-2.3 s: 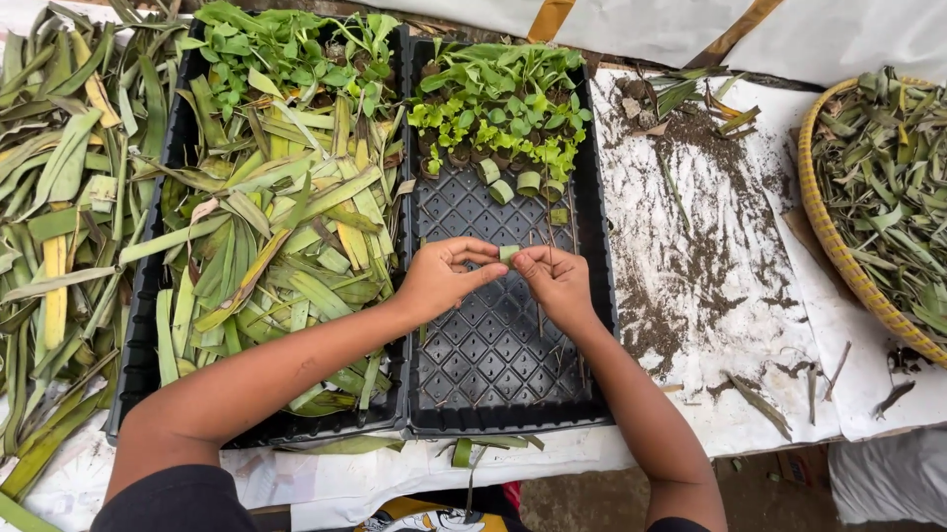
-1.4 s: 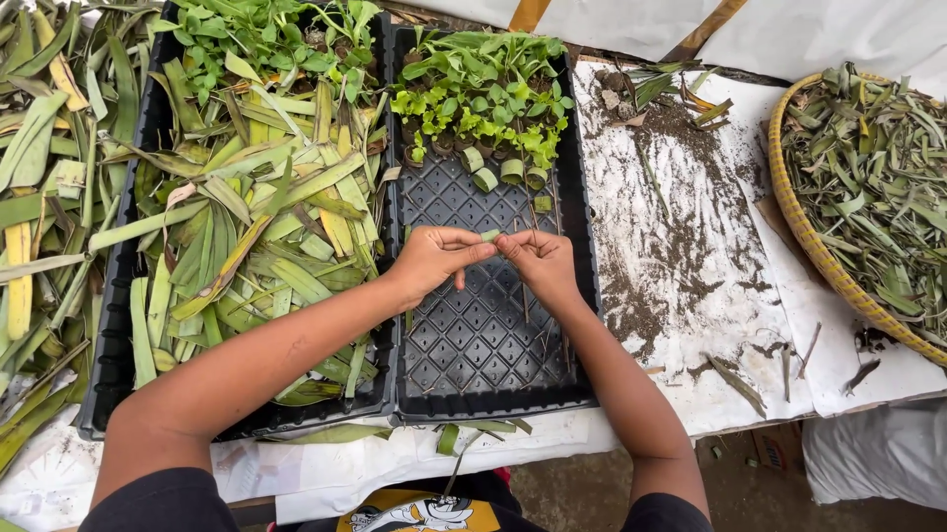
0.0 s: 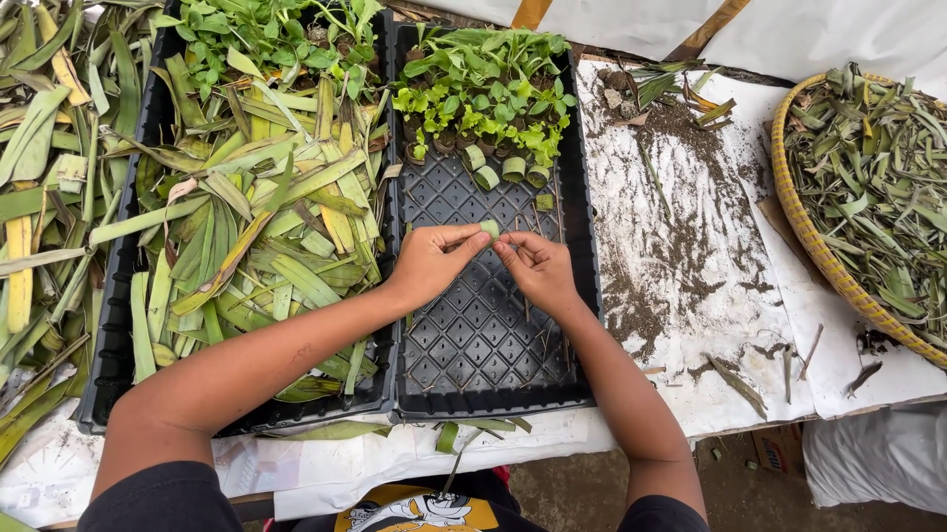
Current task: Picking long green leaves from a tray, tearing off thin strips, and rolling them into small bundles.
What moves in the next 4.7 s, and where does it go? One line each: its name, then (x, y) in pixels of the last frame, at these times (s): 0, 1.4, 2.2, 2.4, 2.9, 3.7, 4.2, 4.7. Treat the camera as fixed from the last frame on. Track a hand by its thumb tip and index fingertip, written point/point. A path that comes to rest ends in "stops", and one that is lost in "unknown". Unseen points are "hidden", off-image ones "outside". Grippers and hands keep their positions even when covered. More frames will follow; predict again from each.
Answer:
left hand: (483, 233)/(486, 221) (486, 242)/(487, 224) (479, 243)/(484, 235) (484, 242)/(490, 234) (479, 235)/(477, 216) (492, 256)/(490, 236) (486, 236)/(490, 239) (486, 235)/(488, 235)

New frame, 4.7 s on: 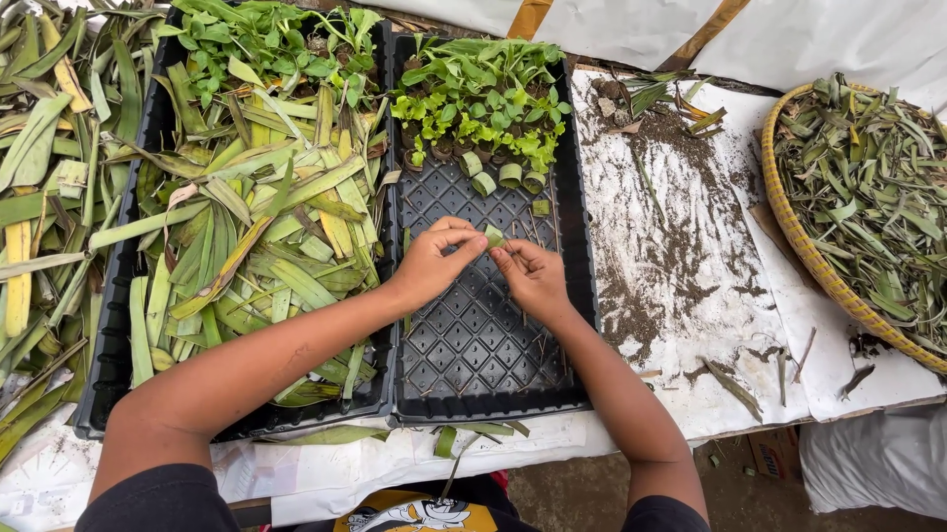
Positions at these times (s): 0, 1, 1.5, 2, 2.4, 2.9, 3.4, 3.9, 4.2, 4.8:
small rolled green leaf strip: (493, 235) (493, 243) (496, 252) (493, 267) (497, 260) (500, 239) (490, 244) (493, 243) (489, 242) (484, 243)
left hand: (482, 240)/(484, 240) (486, 259)/(485, 256) (484, 264)/(490, 264) (472, 272)/(486, 278) (487, 274)/(491, 270) (485, 246)/(489, 233) (488, 249)/(486, 246) (492, 257)/(494, 244) (488, 249)/(489, 243) (485, 245)/(485, 246)
right hand: (495, 251)/(491, 255) (495, 256)/(500, 253) (502, 254)/(504, 259) (498, 266)/(502, 273) (505, 258)/(505, 267) (499, 253)/(504, 251) (492, 261)/(499, 255) stops

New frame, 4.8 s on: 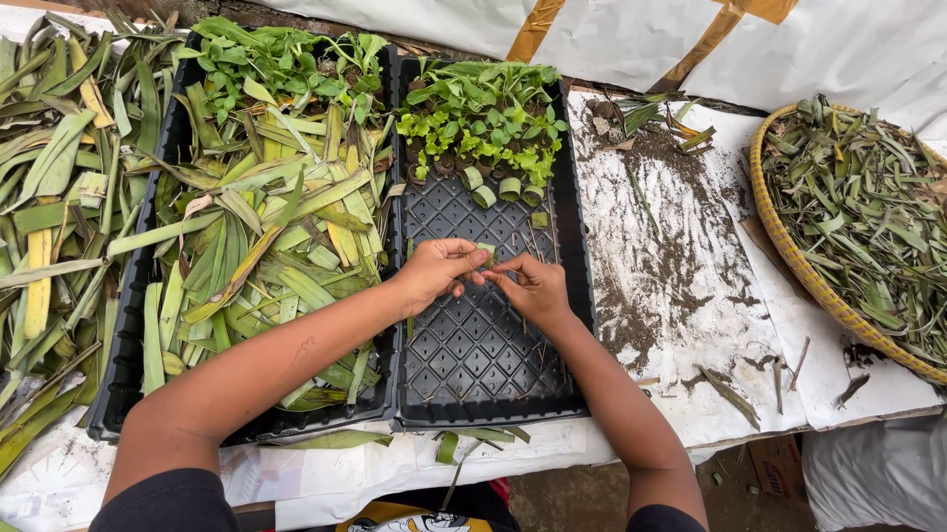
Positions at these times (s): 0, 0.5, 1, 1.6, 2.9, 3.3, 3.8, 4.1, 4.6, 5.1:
right hand: (489, 273)/(498, 268) (493, 263)/(497, 260) (501, 265)/(489, 250) (499, 261)/(492, 252) (490, 271)/(491, 259) (489, 265)/(491, 259) (492, 258)/(491, 259) (492, 263)/(497, 258) stops

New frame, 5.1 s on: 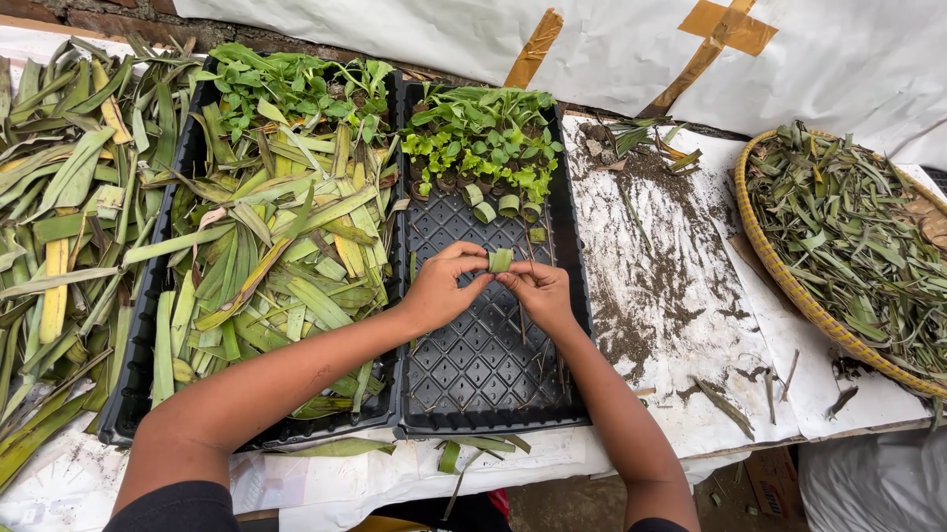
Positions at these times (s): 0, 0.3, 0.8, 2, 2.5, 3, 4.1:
small rolled green leaf strip: (500, 260) (499, 263) (495, 269) (490, 257) (496, 264) (483, 248) (487, 250)
left hand: (485, 272)/(494, 263) (482, 274)/(485, 276) (476, 280)/(483, 274) (487, 261)/(483, 258) (491, 280)/(491, 279) (471, 244)/(474, 246) (490, 260)/(492, 253)

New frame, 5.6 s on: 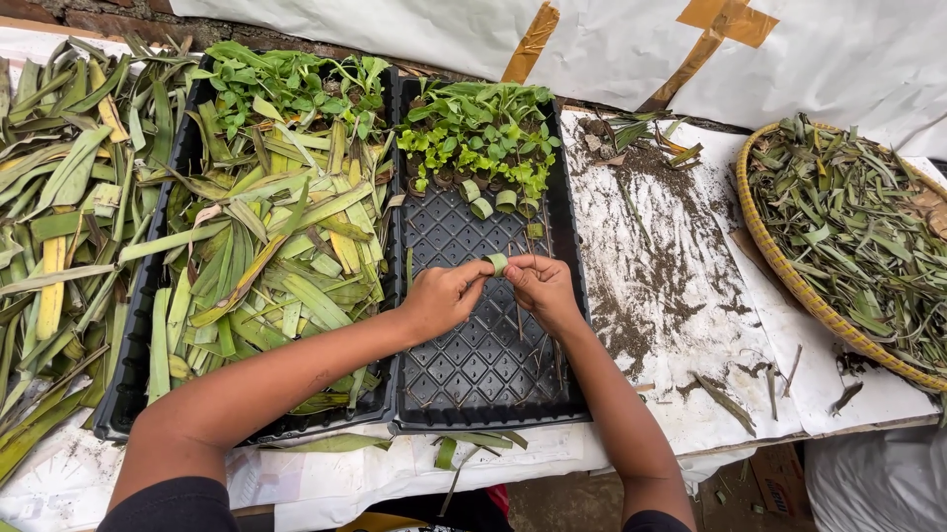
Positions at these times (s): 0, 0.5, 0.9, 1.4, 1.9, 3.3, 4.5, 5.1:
long thin tan stick: hidden hidden hidden hidden hidden hidden (521, 303) (548, 334)
left hand: (479, 278)/(493, 276) (485, 280)/(492, 275) (494, 279)/(492, 255) (479, 248)/(466, 235) (488, 265)/(494, 263) (492, 282)/(497, 264) (482, 263)/(480, 255) (483, 263)/(483, 257)

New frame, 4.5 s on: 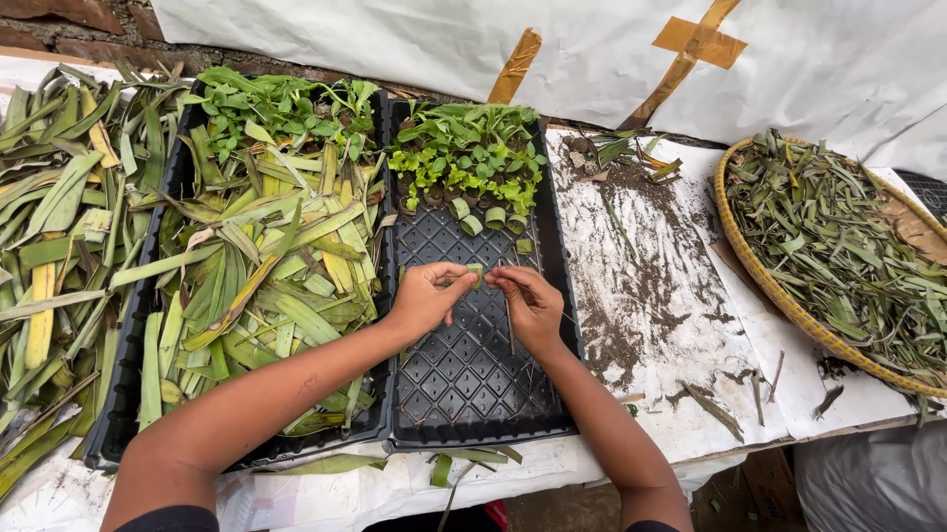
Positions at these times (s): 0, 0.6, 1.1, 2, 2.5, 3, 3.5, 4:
long thin tan stick: (511, 318) (537, 347) (540, 341) (544, 330) (543, 329) (544, 315) (545, 302) (547, 289)
left hand: (472, 279)/(470, 272) (473, 279)/(473, 274) (474, 277)/(472, 272) (480, 286)/(482, 280) stops
right hand: (500, 279)/(497, 271) (489, 283)/(490, 272) (485, 284)/(489, 277) (487, 287)/(493, 295) (486, 290)/(493, 300) (483, 286)/(492, 287) (490, 284)/(503, 288) (495, 279)/(512, 280)

